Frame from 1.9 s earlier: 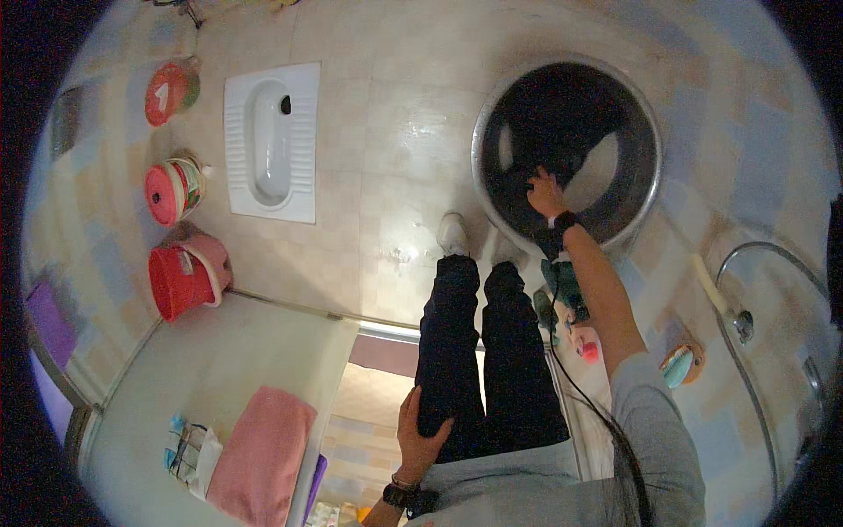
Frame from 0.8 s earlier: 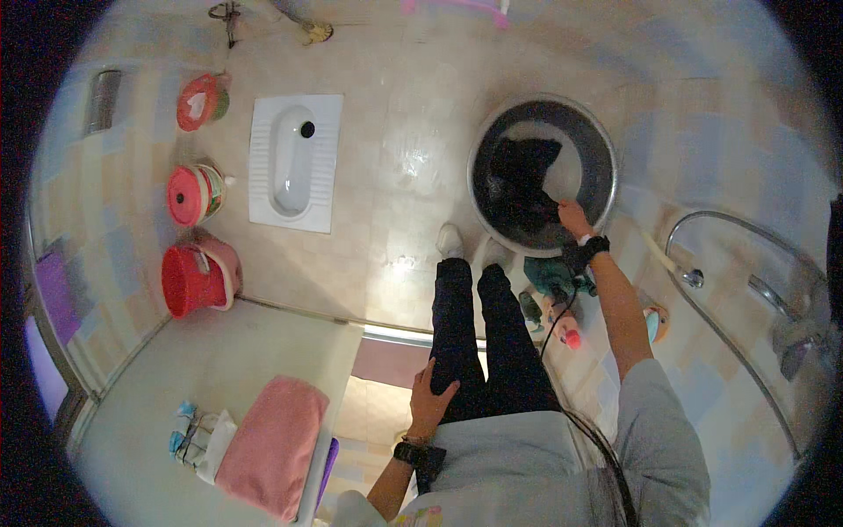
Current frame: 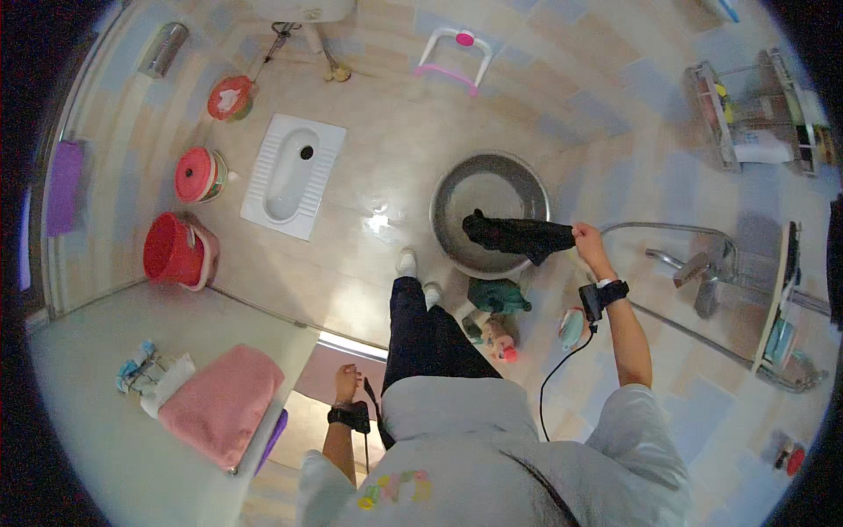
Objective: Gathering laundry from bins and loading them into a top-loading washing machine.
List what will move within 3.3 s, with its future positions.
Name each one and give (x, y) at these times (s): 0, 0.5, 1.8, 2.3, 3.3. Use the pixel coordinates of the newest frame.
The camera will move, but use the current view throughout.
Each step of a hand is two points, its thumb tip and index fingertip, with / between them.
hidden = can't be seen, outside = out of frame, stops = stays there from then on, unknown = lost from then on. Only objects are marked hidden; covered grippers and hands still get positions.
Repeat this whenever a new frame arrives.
black garment: (518, 236) (544, 192) (524, 219) (493, 222) (374, 269)
left hand: (351, 362)/(354, 361) (365, 366)/(368, 365) (390, 418)/(394, 415) (384, 441)/(387, 436) (354, 496)/(353, 484)
right hand: (574, 224)/(575, 228) (605, 188)/(603, 193) (571, 196)/(573, 202) (542, 189)/(544, 193) (387, 243)/(396, 246)

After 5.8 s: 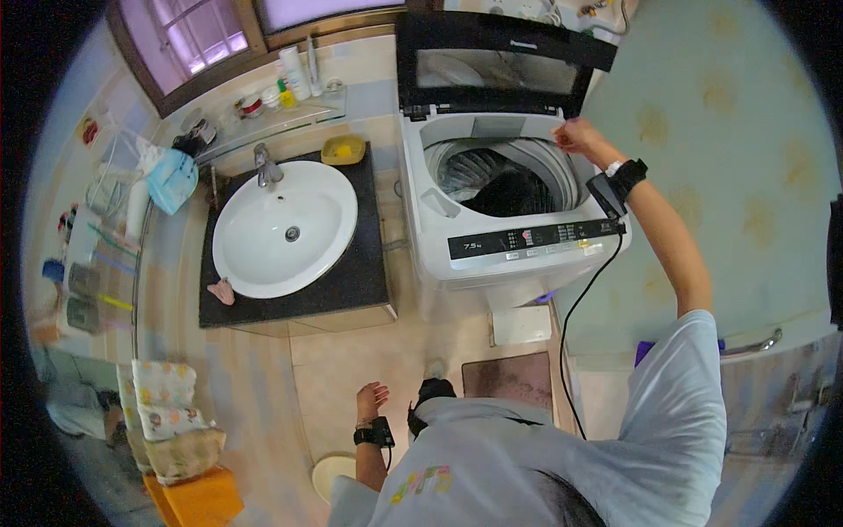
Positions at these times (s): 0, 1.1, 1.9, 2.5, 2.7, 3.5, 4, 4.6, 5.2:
left hand: (371, 379)/(378, 378) (403, 378)/(399, 370) (494, 351)/(492, 348) (539, 379)/(535, 376) (543, 393)/(536, 392) (538, 421)/(533, 418) (497, 384)/(495, 379) (537, 414)/(532, 410) (544, 441)/(539, 438)
right hand: (553, 127)/(556, 134) (479, 506)/(479, 509) (448, 496)/(447, 499) (444, 492)/(442, 488) (398, 474)/(398, 474) (432, 517)/(432, 513) (452, 507)/(449, 501) (434, 508)/(432, 503) (407, 496)/(407, 495)

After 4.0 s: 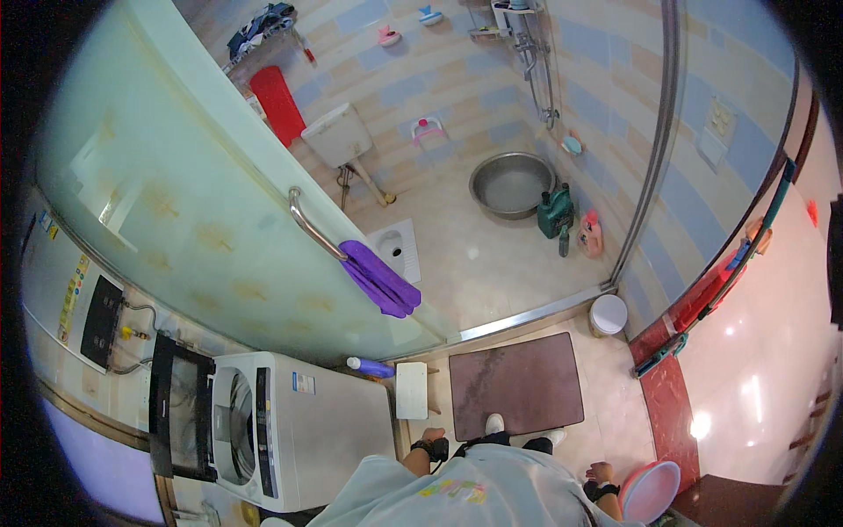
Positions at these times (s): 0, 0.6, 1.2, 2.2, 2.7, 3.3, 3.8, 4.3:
left hand: (445, 432)/(441, 433) (478, 397)/(476, 400) (515, 384)/(512, 387) (485, 406)/(479, 404) (480, 404)/(476, 403) (423, 444)/(422, 448) (457, 499)/(456, 501) (458, 467)/(451, 470)
right hand: (595, 460)/(588, 462) (588, 482)/(583, 481) (574, 503)/(575, 501) (589, 481)/(585, 478) (575, 487)/(579, 485) (584, 445)/(584, 438) (550, 384)/(548, 387) (605, 414)/(603, 410)

